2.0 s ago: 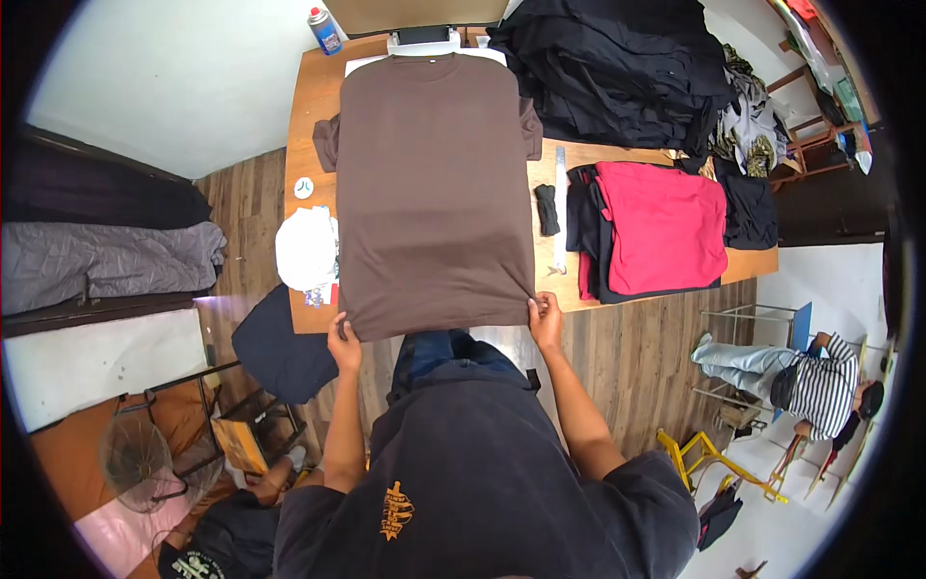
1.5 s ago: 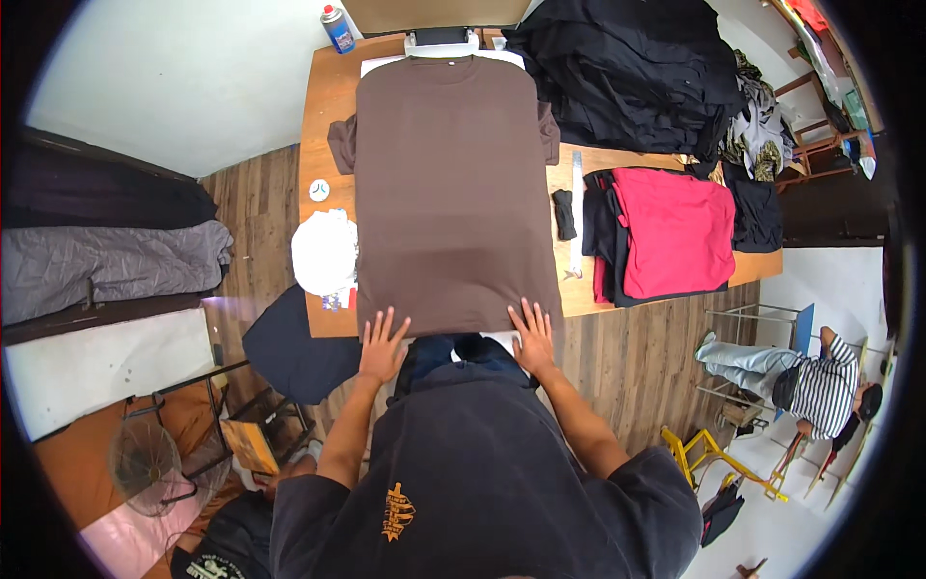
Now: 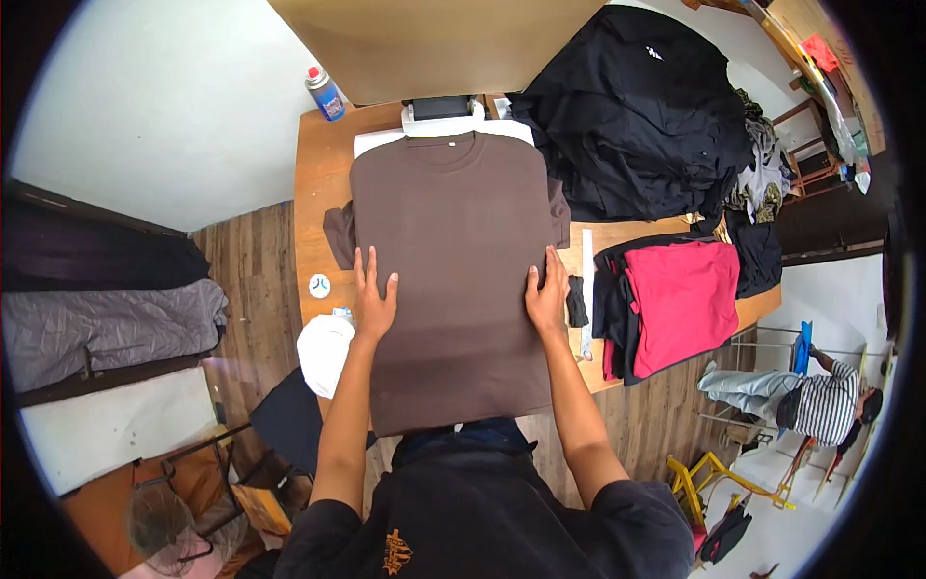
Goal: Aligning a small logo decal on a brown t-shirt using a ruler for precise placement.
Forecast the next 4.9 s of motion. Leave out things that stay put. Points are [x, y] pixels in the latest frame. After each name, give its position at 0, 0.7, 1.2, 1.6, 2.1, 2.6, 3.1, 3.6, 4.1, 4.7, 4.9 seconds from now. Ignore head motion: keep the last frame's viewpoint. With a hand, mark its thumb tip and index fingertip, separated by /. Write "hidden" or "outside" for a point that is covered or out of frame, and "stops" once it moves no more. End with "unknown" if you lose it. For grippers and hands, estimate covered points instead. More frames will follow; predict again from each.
stack of white transfer sheets: [324, 353] [324, 353] [324, 353] [324, 353] [324, 353] [324, 353] [324, 353] [324, 353] [324, 353] [335, 352] [321, 330]
left hand: [387, 271]/[365, 242] [381, 270]/[362, 240] [380, 272]/[362, 243] [380, 273]/[361, 245] [384, 219]/[357, 192] [377, 213]/[343, 195] [361, 244]/[348, 234] [408, 372]/[383, 344] [387, 421]/[381, 409] [343, 391]/[340, 384] [330, 379]/[326, 374]
right hand: [529, 267]/[545, 244] [530, 270]/[548, 248] [552, 231]/[558, 219] [521, 159]/[524, 142] [489, 160]/[491, 139] [513, 149]/[517, 133] [553, 200]/[557, 182] [521, 314]/[527, 284] [522, 309]/[526, 278] [517, 311]/[520, 279] unknown

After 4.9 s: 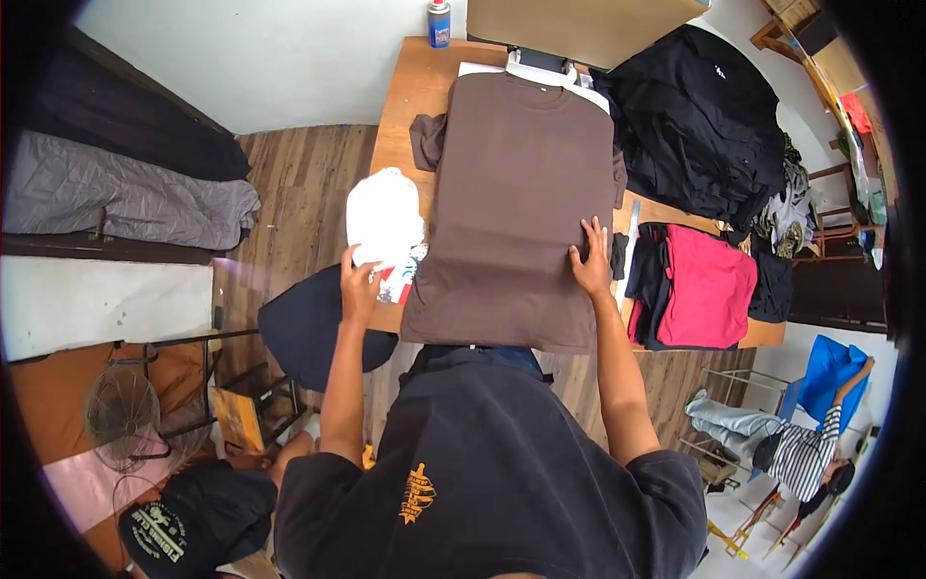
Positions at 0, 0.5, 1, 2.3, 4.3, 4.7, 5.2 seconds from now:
stack of white transfer sheets: [383, 216] [401, 181] stops
left hand: [375, 268]/[374, 260] [395, 238]/[387, 215] [385, 297]/[366, 277] [372, 269]/[347, 257] [375, 255]/[363, 247] [373, 255]/[357, 245] [377, 258]/[364, 245]

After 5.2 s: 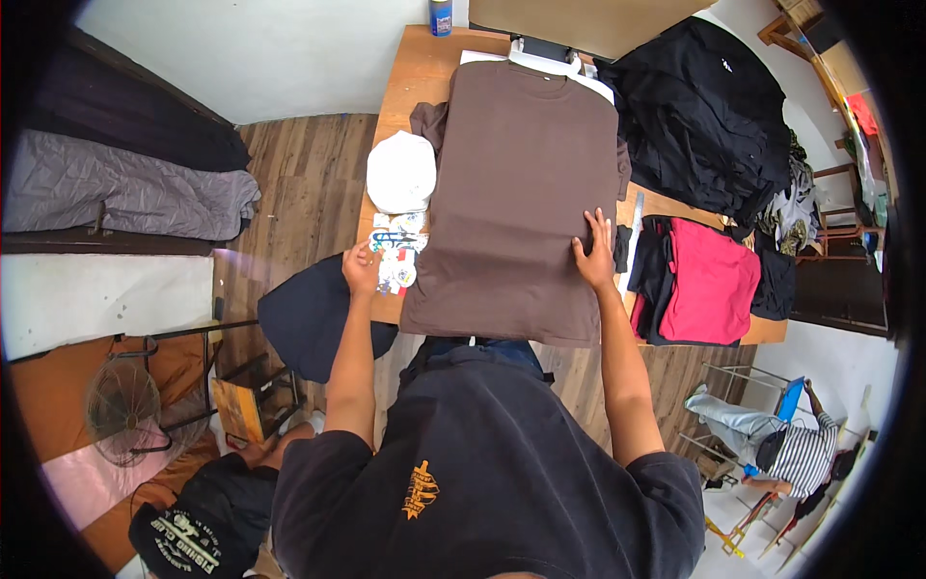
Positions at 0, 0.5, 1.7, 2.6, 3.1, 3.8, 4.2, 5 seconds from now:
round white logo decal: hidden hidden hidden hidden [386, 246] [467, 226] [520, 234] [575, 156]
left hand: [377, 248]/[364, 235] [377, 248]/[370, 237] [390, 244]/[378, 232] [388, 242]/[380, 232] [369, 239]/[362, 228] [447, 223]/[434, 198] [500, 241]/[495, 219] [492, 216]/[484, 181]

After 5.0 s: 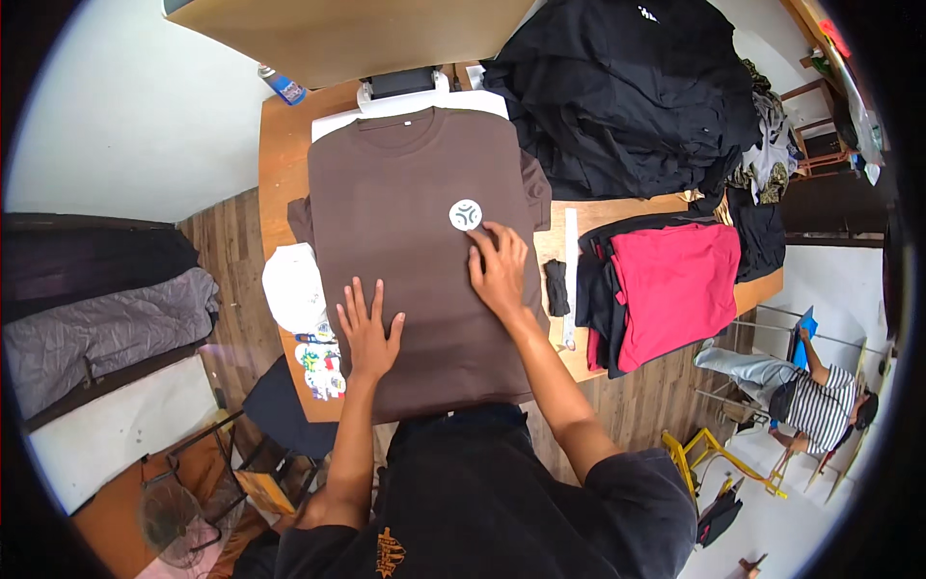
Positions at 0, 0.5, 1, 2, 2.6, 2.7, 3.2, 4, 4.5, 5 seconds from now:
round white logo decal: [464, 214] [471, 192] [472, 188] hidden [475, 174] stops
right hand: [473, 240]/[474, 224] [468, 219]/[476, 196] [469, 214]/[472, 192] unknown

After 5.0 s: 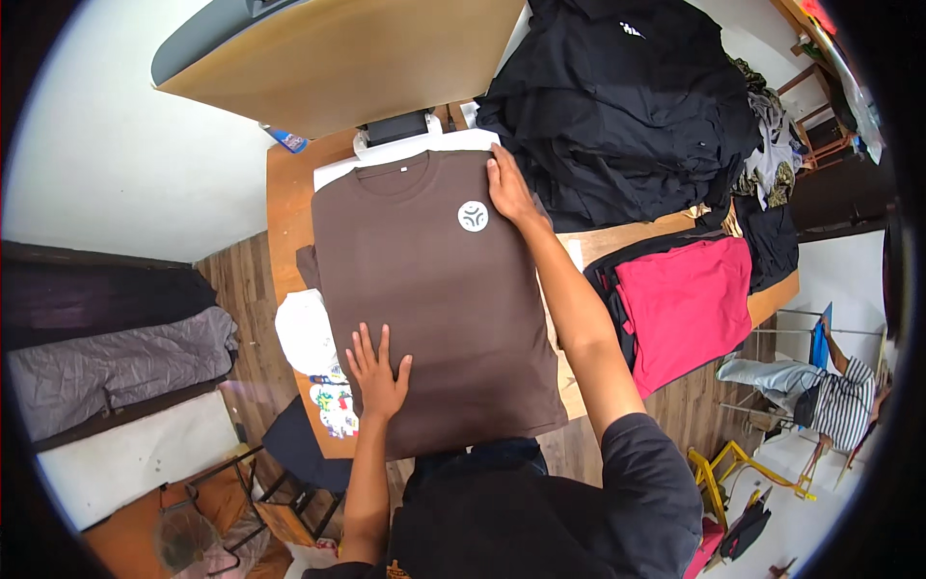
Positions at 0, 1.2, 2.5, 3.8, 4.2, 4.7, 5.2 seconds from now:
metal ruler: [574, 258] [574, 258] [581, 332] [483, 282] [479, 277] stops
right hand: [482, 160]/[481, 142] [526, 253]/[529, 235] [567, 355]/[581, 345] [487, 337]/[493, 306] [488, 339]/[493, 309] stops

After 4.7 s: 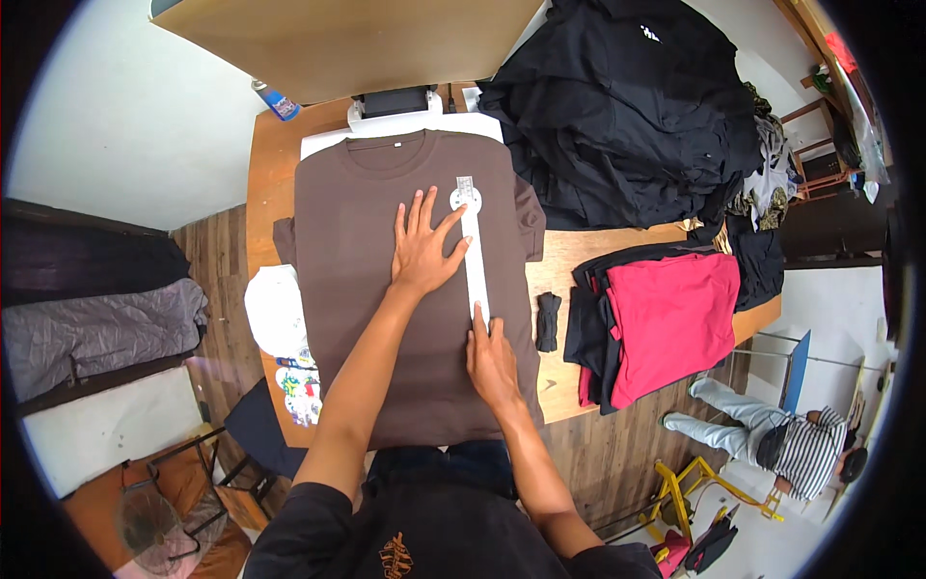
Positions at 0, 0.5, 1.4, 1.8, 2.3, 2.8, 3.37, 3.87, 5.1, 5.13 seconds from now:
metal ruler: [473, 255] [474, 254] [473, 252] [474, 252] [474, 254] [474, 256] [488, 258] [563, 313] [544, 304] [544, 305]
right hand: [466, 336]/[473, 306] [467, 334]/[473, 306] [468, 335]/[474, 305] [470, 335]/[475, 306] [470, 333]/[475, 303] [465, 332]/[471, 301] [478, 331]/[487, 300] [533, 397]/[552, 372] [533, 382]/[547, 353] [533, 382]/[546, 353]

